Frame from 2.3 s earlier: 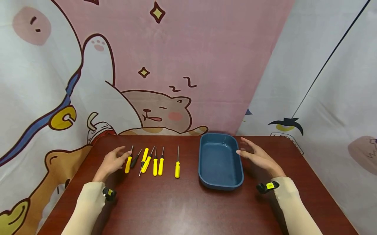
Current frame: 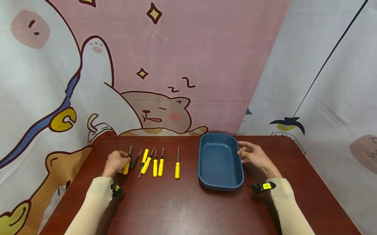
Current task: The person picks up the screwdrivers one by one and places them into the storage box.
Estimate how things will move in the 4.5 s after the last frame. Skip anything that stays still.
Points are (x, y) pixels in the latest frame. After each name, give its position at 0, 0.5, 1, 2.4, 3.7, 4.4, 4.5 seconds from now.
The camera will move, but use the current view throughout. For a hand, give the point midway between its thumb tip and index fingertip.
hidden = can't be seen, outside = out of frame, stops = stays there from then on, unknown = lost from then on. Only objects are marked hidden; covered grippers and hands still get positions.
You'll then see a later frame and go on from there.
yellow-handled screwdriver: (128, 161) (127, 159) (130, 156) (147, 153) (166, 153) (175, 153) (176, 153)
left hand: (132, 159) (131, 158) (135, 153) (150, 149) (170, 150) (179, 150) (180, 150)

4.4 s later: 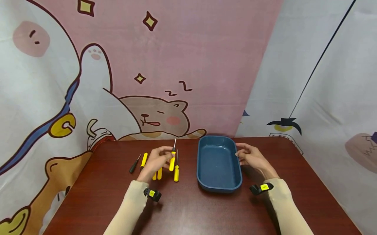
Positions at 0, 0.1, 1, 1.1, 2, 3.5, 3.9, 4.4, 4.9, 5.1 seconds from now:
yellow-handled screwdriver: (173, 155) (174, 155) (186, 154) (188, 154) (200, 154) (219, 157) (221, 158) (223, 160) (226, 163) (227, 164)
left hand: (178, 152) (179, 152) (191, 151) (192, 151) (206, 150) (226, 155) (226, 158) (227, 159) (231, 160) (232, 161)

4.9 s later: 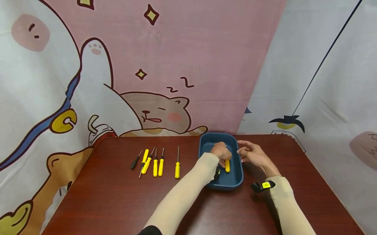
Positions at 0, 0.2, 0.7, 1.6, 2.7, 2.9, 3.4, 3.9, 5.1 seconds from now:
left hand: (233, 157) (234, 159) (235, 158) (236, 157) (240, 150) (240, 148) (234, 144) (227, 139) (206, 134)

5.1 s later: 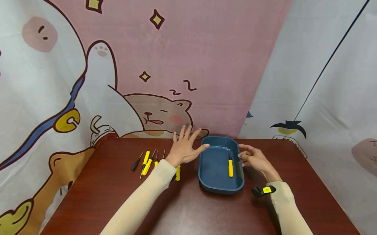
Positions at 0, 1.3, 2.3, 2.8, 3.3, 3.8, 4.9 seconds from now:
left hand: (208, 137) (172, 137) (150, 150) (145, 157) (143, 162) (142, 162) (142, 158)

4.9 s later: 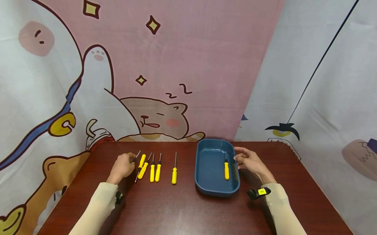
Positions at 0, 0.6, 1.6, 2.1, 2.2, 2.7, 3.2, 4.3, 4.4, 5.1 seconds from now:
small black screwdriver: (134, 160) (136, 158) (144, 157) (148, 158) (149, 157) (153, 157) (159, 156) (173, 156) (175, 157) (188, 153)
left hand: (138, 161) (141, 159) (148, 158) (151, 159) (152, 158) (157, 158) (163, 157) (177, 157) (179, 157) (192, 152)

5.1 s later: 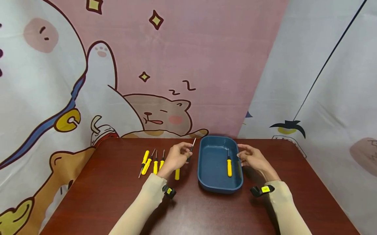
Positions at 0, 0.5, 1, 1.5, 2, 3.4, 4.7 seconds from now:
small black screwdriver: (191, 150) (199, 149) (207, 148) (213, 148) (217, 148) (223, 151) (226, 157)
left hand: (195, 149) (204, 148) (213, 148) (220, 148) (223, 149) (227, 154) (230, 155)

